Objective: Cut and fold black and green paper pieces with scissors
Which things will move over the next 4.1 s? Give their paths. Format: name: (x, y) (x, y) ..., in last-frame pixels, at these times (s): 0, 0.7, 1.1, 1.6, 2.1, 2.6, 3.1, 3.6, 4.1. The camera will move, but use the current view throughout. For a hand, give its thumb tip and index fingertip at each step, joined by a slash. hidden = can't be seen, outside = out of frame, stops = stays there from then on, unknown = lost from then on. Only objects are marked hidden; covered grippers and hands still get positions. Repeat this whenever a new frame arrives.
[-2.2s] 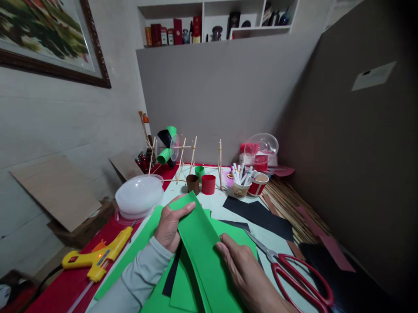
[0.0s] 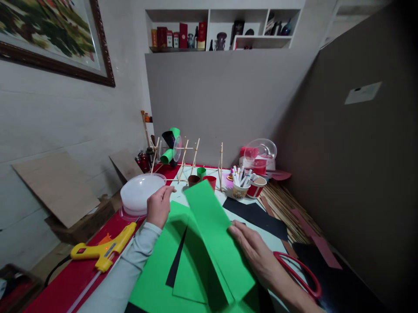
stack of green paper strips: (219, 241) (217, 244) (233, 253) (232, 241) (226, 235) (223, 234) (223, 223) (226, 224) (215, 239)
left hand: (179, 190)/(180, 195) (224, 224)/(220, 218) (248, 263)/(244, 243) (239, 248)/(234, 239) (231, 241)/(229, 232) (227, 238)/(224, 232) (231, 235)/(226, 236) (230, 237)/(231, 232) (217, 219)/(219, 219)
right hand: (227, 235)/(229, 252) (230, 228)/(227, 243) (248, 218)/(243, 228) (249, 220)/(237, 219) unknown

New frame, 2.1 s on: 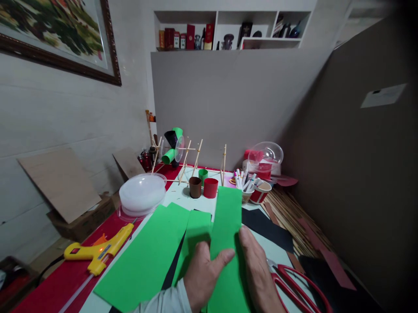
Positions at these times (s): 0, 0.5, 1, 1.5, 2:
stack of green paper strips: (227, 242) (224, 241) (224, 229) (227, 229) (214, 246)
left hand: (232, 250)/(230, 238) (228, 246)/(224, 238) (232, 243)/(226, 243) (231, 244)/(232, 239) (218, 224)/(220, 224)

